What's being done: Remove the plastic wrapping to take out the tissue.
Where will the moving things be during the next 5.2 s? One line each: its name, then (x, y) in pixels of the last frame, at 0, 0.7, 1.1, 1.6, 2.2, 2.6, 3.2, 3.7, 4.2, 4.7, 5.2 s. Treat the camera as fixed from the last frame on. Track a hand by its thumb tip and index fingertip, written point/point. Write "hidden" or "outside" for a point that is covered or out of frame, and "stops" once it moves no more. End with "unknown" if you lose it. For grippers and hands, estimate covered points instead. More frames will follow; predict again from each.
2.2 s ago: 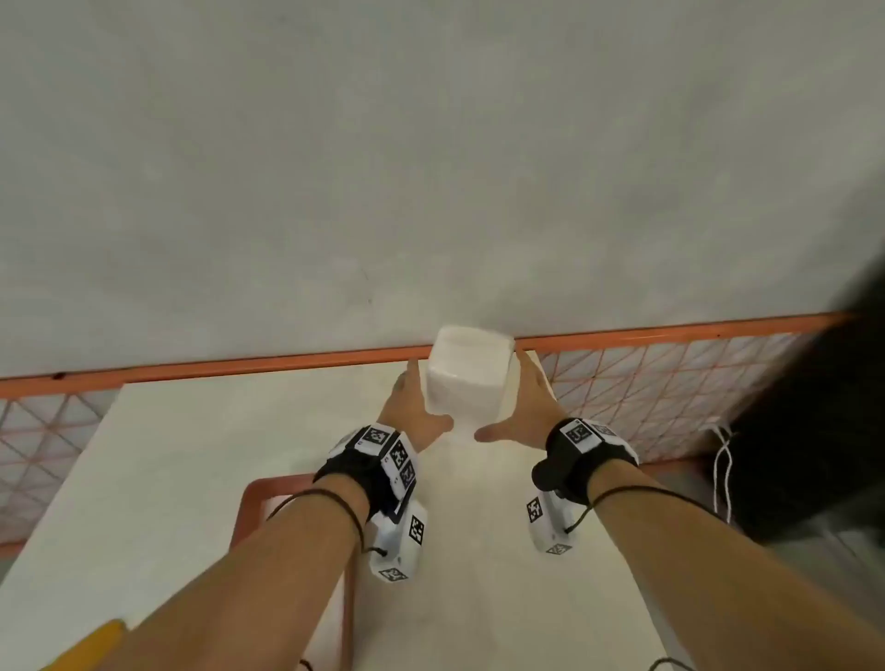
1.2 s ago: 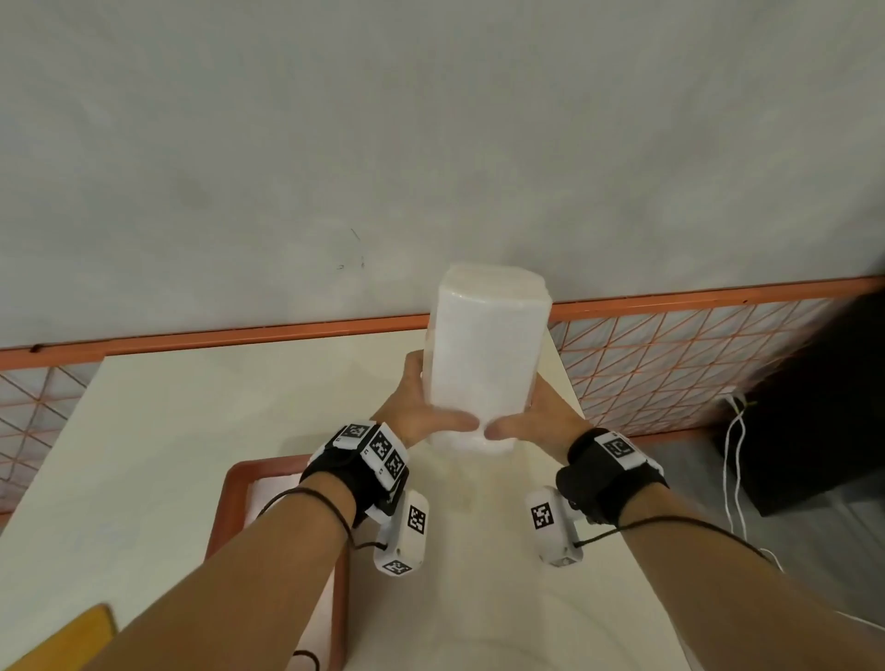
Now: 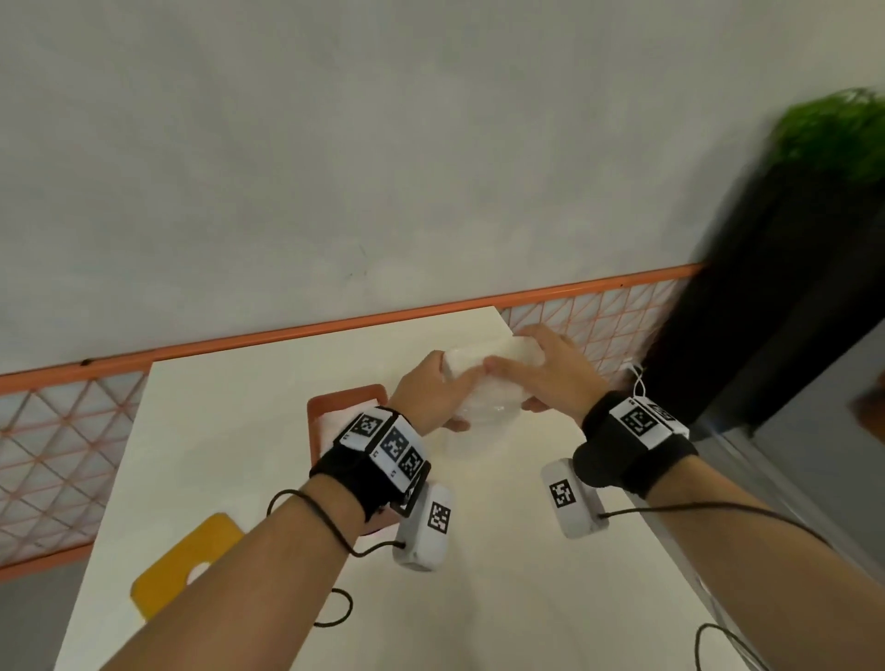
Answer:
stack of white tissues: (491, 380) (483, 470) (485, 475) (483, 468) (486, 463) (483, 463) (478, 460) (482, 462) stops
clear plastic wrapper: (491, 383) (481, 459) (482, 462) (480, 452) (478, 443) (480, 443) (478, 446) (483, 449) stops
left hand: (485, 363)/(465, 367) (476, 418)/(446, 405) (471, 420)/(440, 408) (481, 440)/(443, 394) (475, 451)/(452, 394) (457, 453)/(463, 406) (467, 452)/(491, 418) (481, 414)/(491, 413) (481, 433)/(485, 415) (471, 428)/(480, 413) (463, 426)/(479, 414)
right hand: (486, 357)/(509, 337) (486, 433)/(490, 390) (511, 420)/(482, 409) (504, 428)/(497, 370) (518, 414)/(497, 419) (503, 422)/(501, 365) (524, 415)/(500, 416) (530, 422)/(498, 410) (524, 416)/(499, 411) (516, 431)/(488, 411) (512, 436)/(496, 426)

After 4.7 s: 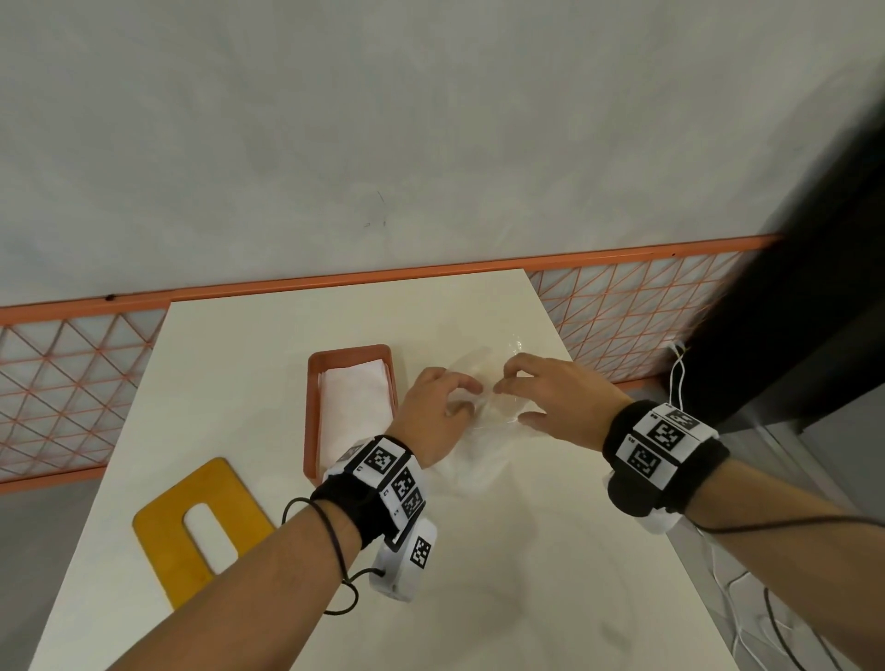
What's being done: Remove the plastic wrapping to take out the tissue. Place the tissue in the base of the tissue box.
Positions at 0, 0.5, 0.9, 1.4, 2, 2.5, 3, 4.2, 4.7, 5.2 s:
stack of white tissues: (478, 440) (482, 442) (482, 443) (488, 437) (489, 431) (491, 431) (493, 416) (486, 372) (509, 319) (530, 258)
clear plastic wrapper: (484, 429) (483, 431) (478, 440) (480, 445) (478, 446) (479, 450) (477, 443) (473, 439) (470, 438) (474, 420)
left hand: (469, 404)/(482, 389) (461, 401)/(480, 390) (470, 410)/(487, 408) (490, 424)/(488, 397) (489, 437)/(459, 391) (484, 439)/(479, 392) (484, 432)/(464, 398) (482, 394)/(470, 363) (484, 393)/(450, 356) (460, 369)/(453, 344)
right hand: (520, 413)/(492, 387) (514, 418)/(498, 404) (506, 413)/(488, 404) (506, 415)/(489, 392) (516, 407)/(494, 383) (514, 413)/(497, 386) (517, 397)/(497, 373) (503, 368)/(503, 315) (513, 326)/(510, 282) (531, 271)/(524, 246)

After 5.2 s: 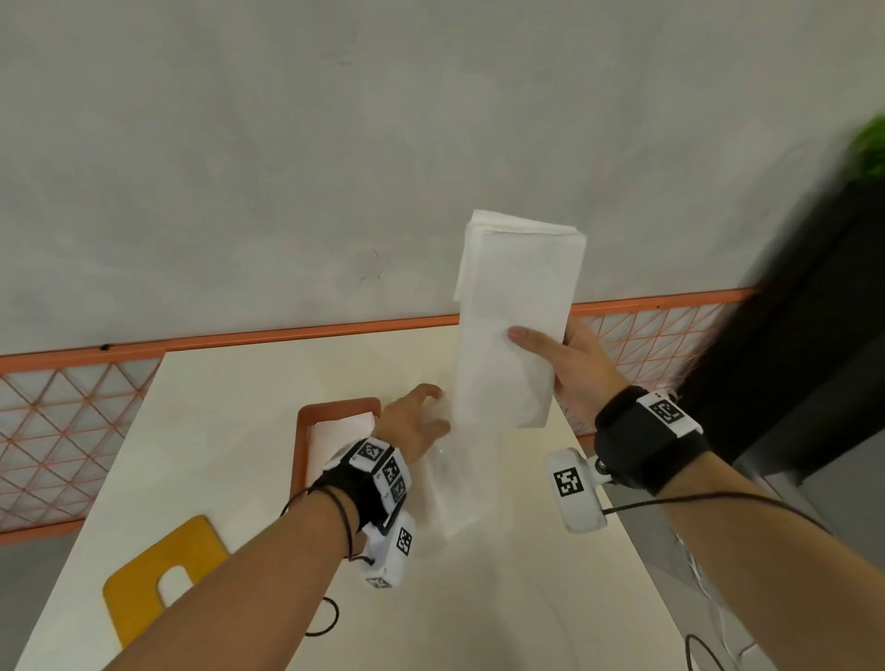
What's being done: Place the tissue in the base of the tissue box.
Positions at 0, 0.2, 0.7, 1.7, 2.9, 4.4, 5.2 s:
stack of white tissues: (512, 321) (513, 342) (494, 370) (335, 440) (370, 402) (384, 369) (331, 411)
clear plastic wrapper: (465, 473) (474, 500) stops
left hand: (448, 425)/(442, 399) (448, 422)/(444, 403) (431, 342)/(477, 372) (283, 427)/(309, 402) (205, 427)/(217, 427) (162, 379)/(167, 355) (231, 393)/(287, 387)
right hand: (512, 334)/(506, 309) (512, 354)/(507, 331) (501, 374)/(496, 349) (350, 450)/(352, 373) (369, 408)/(351, 366) (385, 364)/(388, 331) (335, 415)/(340, 353)

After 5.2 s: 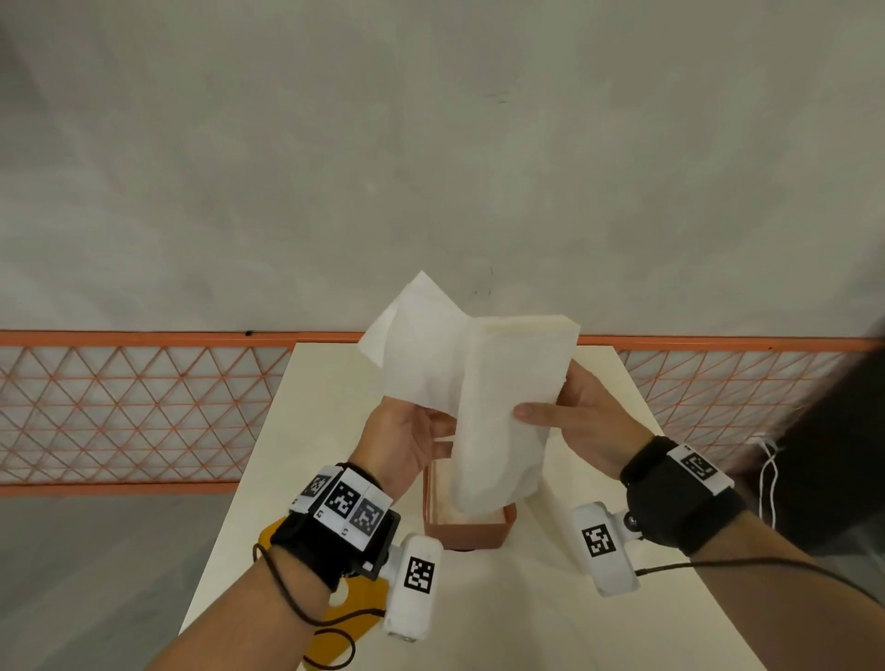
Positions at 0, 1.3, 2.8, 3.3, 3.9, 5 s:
stack of white tissues: (509, 408) (505, 404) (524, 378) (532, 399) (563, 359) (503, 387)
left hand: (432, 381)/(472, 382) (456, 399)/(450, 355) (526, 408)/(504, 339) (517, 460)/(505, 381) (464, 413)/(486, 399) (508, 395)/(470, 343)
right hand: (520, 412)/(514, 358) (521, 414)/(510, 371) (533, 353)/(522, 322) (538, 365)/(526, 336) (586, 329)/(567, 307) (508, 423)/(505, 377)

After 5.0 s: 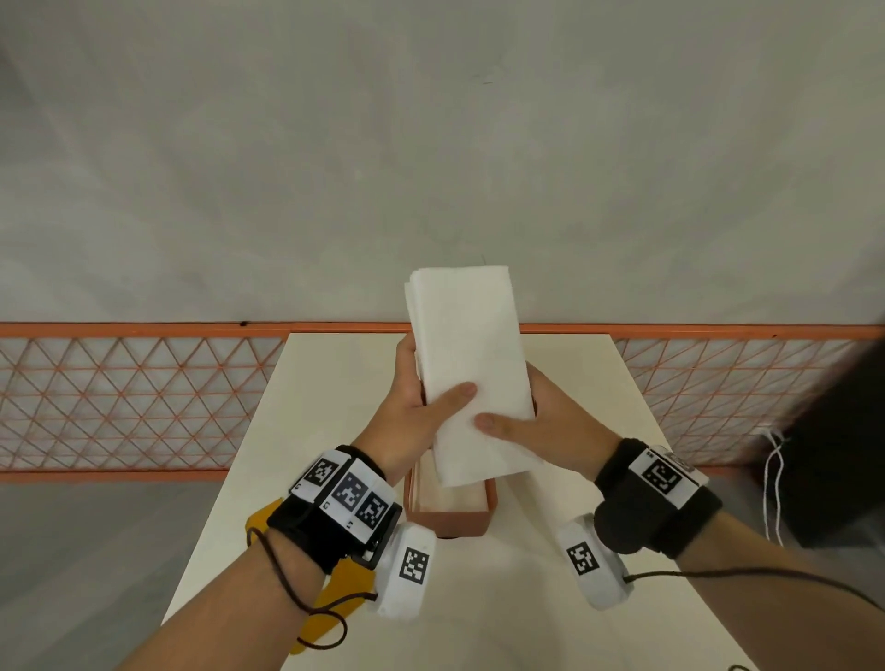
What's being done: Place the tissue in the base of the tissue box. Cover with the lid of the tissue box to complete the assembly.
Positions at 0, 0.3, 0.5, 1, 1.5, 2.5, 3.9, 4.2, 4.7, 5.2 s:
stack of white tissues: (470, 374) (471, 398) (470, 398) (450, 433) (447, 447) stops
yellow slotted tissue box lid: (325, 578) (325, 578) (325, 578) (325, 578) (325, 578) (325, 578) (325, 578) (325, 578) (325, 578) (319, 555)
left hand: (473, 381)/(438, 329) (467, 404)/(443, 349) (453, 413)/(431, 347) (427, 462)/(437, 409) (428, 476)/(433, 425) (432, 497)/(439, 443) (424, 513)/(429, 447) (429, 507)/(431, 439) (361, 447)/(365, 441) (273, 552)/(268, 558)
right hand: (473, 410)/(476, 364) (504, 387)/(505, 353) (497, 387)/(496, 356) (471, 442)/(461, 395) (472, 452)/(460, 408) (461, 476)/(460, 428) (451, 495)/(451, 432) (452, 492)/(452, 429) (413, 409)/(406, 398) (329, 520)/(347, 497)

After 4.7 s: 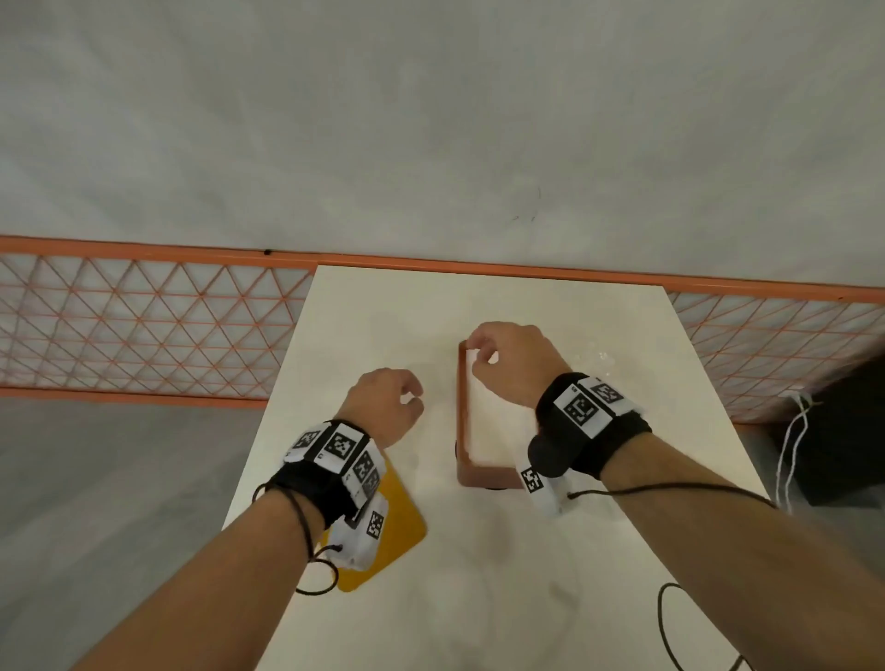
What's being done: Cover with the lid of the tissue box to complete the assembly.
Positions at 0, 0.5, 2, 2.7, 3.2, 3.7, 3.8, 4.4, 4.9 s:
yellow slotted tissue box lid: (373, 519) (347, 501) (494, 390) (505, 398) stops
left hand: (417, 397)/(420, 390) (323, 497)/(316, 501) (454, 393)/(449, 367) (467, 405)/(459, 384) (467, 409)/(461, 384) (469, 420)/(465, 389) (473, 423)/(467, 390) (471, 459)/(462, 391) (482, 480)/(477, 391)
right hand: (480, 361)/(469, 348) (379, 468)/(394, 445) (538, 389)/(536, 380) (546, 400)/(545, 390) (547, 406)/(546, 394) (543, 415)/(548, 393) (544, 416)/(547, 391) (540, 442)/(546, 393) (553, 441)/(544, 412)

